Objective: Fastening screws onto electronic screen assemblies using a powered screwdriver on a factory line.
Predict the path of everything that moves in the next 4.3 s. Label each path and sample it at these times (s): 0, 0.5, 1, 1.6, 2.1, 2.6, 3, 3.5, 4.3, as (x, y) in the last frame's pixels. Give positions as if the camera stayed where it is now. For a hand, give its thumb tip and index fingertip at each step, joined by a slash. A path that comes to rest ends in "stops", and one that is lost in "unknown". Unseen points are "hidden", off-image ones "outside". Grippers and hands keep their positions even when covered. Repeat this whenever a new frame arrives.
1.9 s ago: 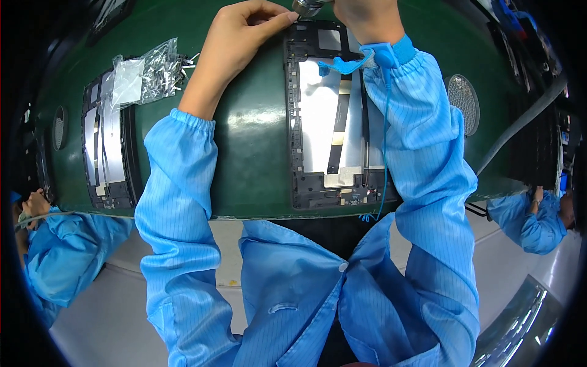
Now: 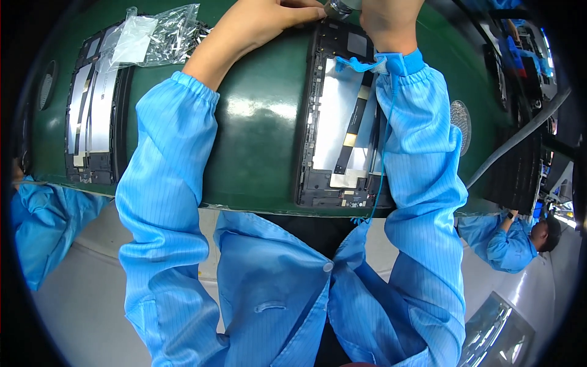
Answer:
white powered screwdriver: (343, 6) outside (511, 87) (496, 85) (490, 88) (526, 116) (514, 109) (513, 107) (511, 88)
black and silver screen assembly: (349, 119) (349, 119) (368, 119) outside (507, 34) stops
black and silver screen assembly: hidden hidden hidden (508, 88) (508, 88) (488, 57) (487, 61) (471, 42) (365, 99)
left hand: (321, 14)/(322, 16) (303, 49)/(272, 52) (344, 112)/(280, 85) outside (454, 9)/(432, 0) (465, 43)/(449, 32) (480, 48)/(476, 42) outside (195, 22)/(198, 11)
right hand: outside outside (476, 72)/(479, 56) (484, 90)/(487, 86) (478, 108)/(493, 91) (508, 123)/(527, 121) (499, 117)/(520, 116) (504, 107)/(519, 103) (492, 76)/(491, 63)

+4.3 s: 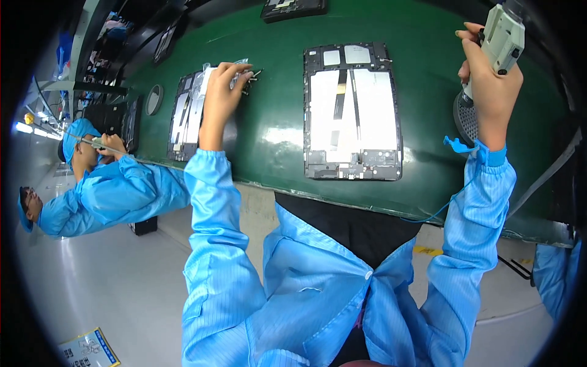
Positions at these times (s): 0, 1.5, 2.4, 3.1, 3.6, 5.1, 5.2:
white powered screwdriver: (500, 41) (546, 99) (545, 106) (541, 98) hidden (540, 97) (539, 95)
small metal bracket: hidden (308, 25) (278, 31) (282, 25) (285, 27) (290, 30) (290, 28)
left hand: (248, 75)/(248, 68) (297, 34)/(299, 28) (277, 38)/(276, 32) (278, 38)/(276, 29) (281, 41)/(278, 32) (281, 40)/(280, 32) (283, 41)/(285, 34)
right hand: (469, 39)/(466, 27) (509, 75)/(511, 61) (516, 94)/(513, 76) (511, 89)/(511, 72) unknown

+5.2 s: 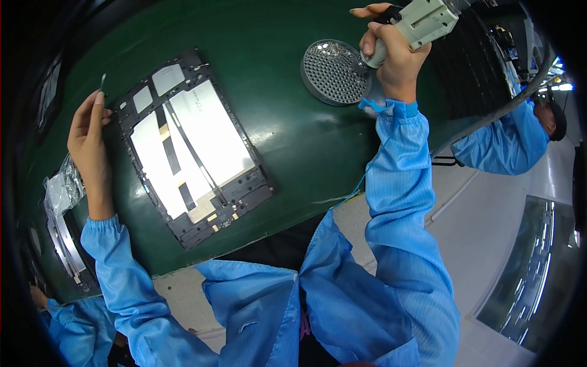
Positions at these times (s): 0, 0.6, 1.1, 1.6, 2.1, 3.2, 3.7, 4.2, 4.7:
white powered screwdriver: (422, 24) outside outside (106, 17) (111, 14) (128, 76) (129, 93) (128, 101) (135, 98)
black and silver screen assembly: (191, 149) (191, 149) (191, 149) (191, 149) (218, 162) (225, 165) stops
small metal bracket: (102, 82) (138, 76) (133, 84) (134, 90) (161, 102) (161, 103) (153, 108) hidden hidden
left hand: (98, 102)/(99, 91) (126, 93)/(131, 83) (122, 97)/(128, 92) (124, 96)/(128, 91) (150, 111)/(153, 106) (151, 112)/(155, 103) (143, 114)/(149, 111) (142, 112)/(147, 106) (142, 113)/(149, 105)
right hand: (378, 24)/(371, 11) outside unknown

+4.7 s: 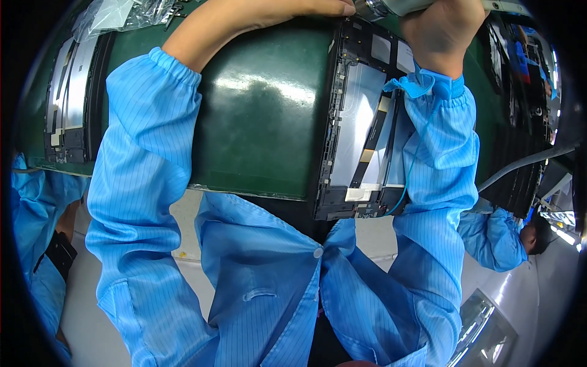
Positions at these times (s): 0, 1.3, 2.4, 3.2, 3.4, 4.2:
white powered screwdriver: (399, 6) outside (522, 107) (510, 86) (511, 88) (529, 116)
black and silver screen assembly: (369, 119) (369, 119) outside hidden hidden hidden
black and silver screen assembly: hidden hidden (537, 80) (495, 46) (516, 42) (344, 99)
left hand: (352, 10)/(348, 8) outside outside (473, 4)/outside outside outside

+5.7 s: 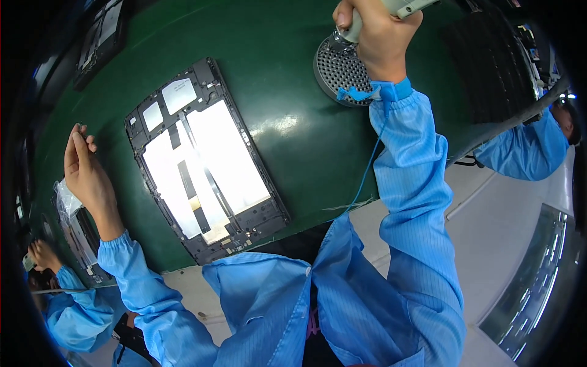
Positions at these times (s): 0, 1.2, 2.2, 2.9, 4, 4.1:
white powered screwdriver: (390, 9) outside (106, 106) (111, 109) (91, 110) (91, 112)
small metal bracket: (81, 127) (134, 98) (141, 100) hidden hidden hidden
left hand: (76, 138)/(78, 126) (119, 113)/(124, 103) (131, 106)/(138, 102) (127, 111)/(134, 105) (136, 116)/(119, 113) (136, 116)/(120, 113)

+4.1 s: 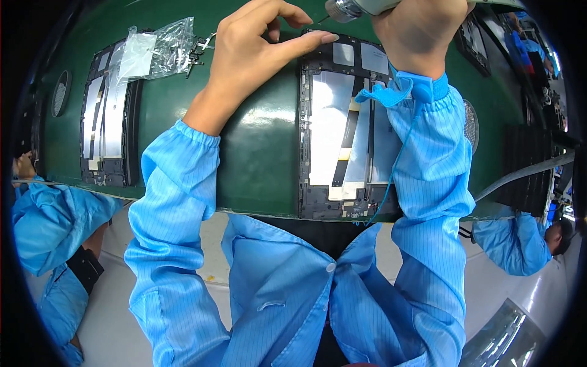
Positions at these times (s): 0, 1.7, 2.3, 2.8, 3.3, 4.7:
white powered screwdriver: (371, 6) (383, 6) (384, 4) (372, 0) (365, 6) outside
left hand: (320, 39)/(306, 23) (317, 33)/(316, 20) (321, 35)/(319, 16) (308, 20)/(306, 26) (313, 27)/(311, 27) (355, 156)/(290, 132)

